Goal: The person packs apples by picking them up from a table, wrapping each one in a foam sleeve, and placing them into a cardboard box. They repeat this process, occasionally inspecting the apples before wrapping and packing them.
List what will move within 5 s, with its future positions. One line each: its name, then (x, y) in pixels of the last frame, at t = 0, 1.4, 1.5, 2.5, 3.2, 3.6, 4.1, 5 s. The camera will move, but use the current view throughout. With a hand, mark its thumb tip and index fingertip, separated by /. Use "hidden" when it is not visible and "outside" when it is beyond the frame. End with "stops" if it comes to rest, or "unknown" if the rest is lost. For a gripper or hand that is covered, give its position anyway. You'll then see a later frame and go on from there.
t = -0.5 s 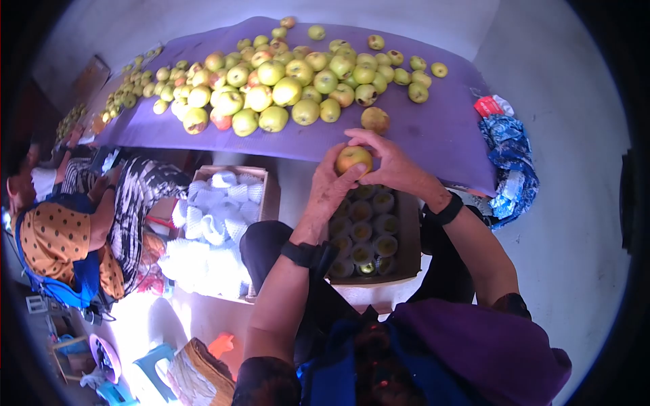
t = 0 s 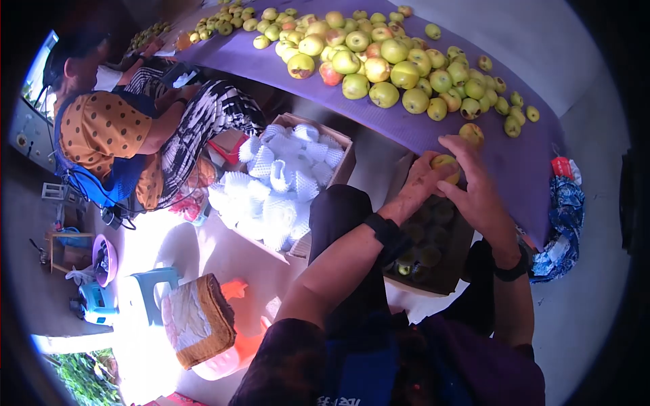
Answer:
yellow-green apple: (445, 170) (457, 189) (459, 193) (464, 205) (451, 191) (435, 178) (443, 245) (451, 268)
white foam net sleeve: hidden (269, 225) (269, 225) (234, 196) hidden (485, 230) (454, 238) (455, 246)
left hand: (452, 167)/(444, 161) (466, 182)/(458, 174) (467, 186)/(460, 177) (473, 207)/(465, 196) (460, 186)/(454, 177) (435, 179)/(438, 164) (440, 249)/(444, 233) (454, 284)/(453, 254)
right hand: (444, 180)/(448, 141) (267, 259)/(266, 254) (276, 258)/(273, 251) (247, 237)/(226, 215) unknown

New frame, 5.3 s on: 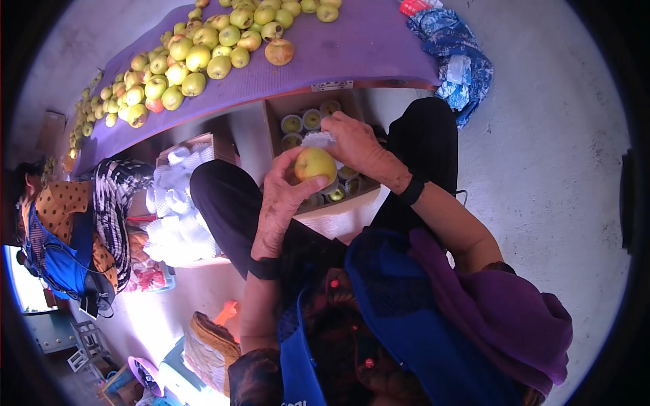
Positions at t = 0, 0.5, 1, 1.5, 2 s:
yellow-green apple: (315, 167) (312, 162) (307, 158) (301, 155) (313, 149)
white foam net sleeve: (318, 143) (317, 147) (311, 149) (303, 154) (313, 151)
left hand: (326, 178)/(309, 151) (320, 174)/(306, 149) (322, 175)/(295, 145) (315, 169)/(288, 142) (299, 162)/(292, 143)
right hand: (324, 145)/(329, 131) (325, 160)/(316, 144) (330, 156)/(331, 142) (317, 164)/(315, 150) (311, 160)/(315, 132)

